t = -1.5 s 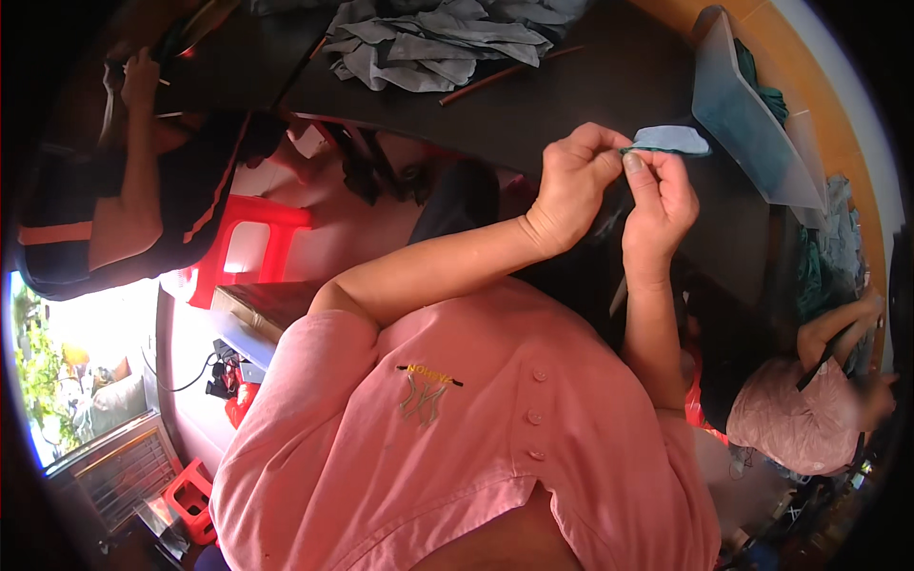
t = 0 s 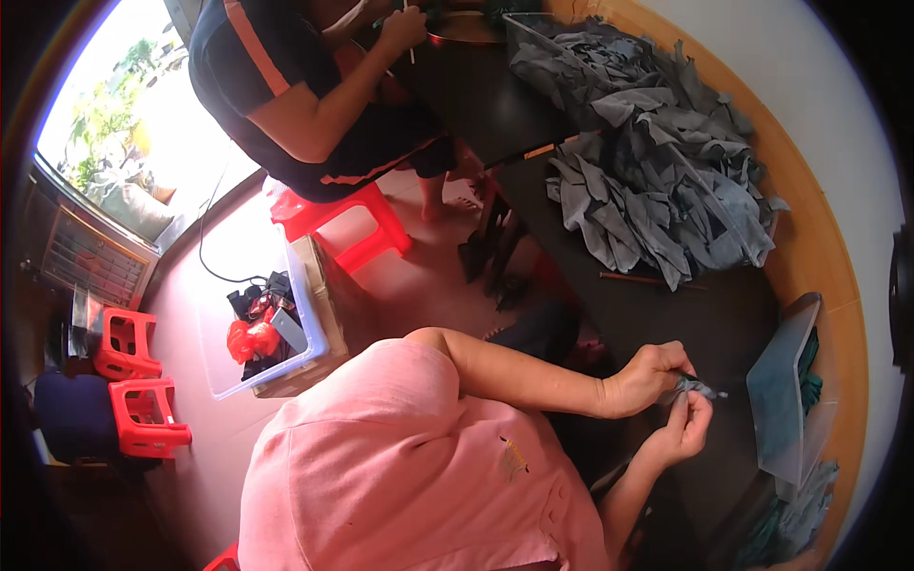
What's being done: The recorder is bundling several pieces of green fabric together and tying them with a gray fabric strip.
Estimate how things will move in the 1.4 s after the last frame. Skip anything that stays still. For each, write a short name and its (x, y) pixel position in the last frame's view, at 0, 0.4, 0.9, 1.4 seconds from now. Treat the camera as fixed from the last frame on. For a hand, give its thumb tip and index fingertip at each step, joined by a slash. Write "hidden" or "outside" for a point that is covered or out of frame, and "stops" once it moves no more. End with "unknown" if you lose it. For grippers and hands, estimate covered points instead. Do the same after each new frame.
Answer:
small gray and green fabric piece: (693, 388) (674, 391) (674, 405) (671, 387)
left hand: (682, 380)/(687, 380) (672, 385)/(677, 384) (670, 401)/(680, 394) (669, 383)/(680, 380)

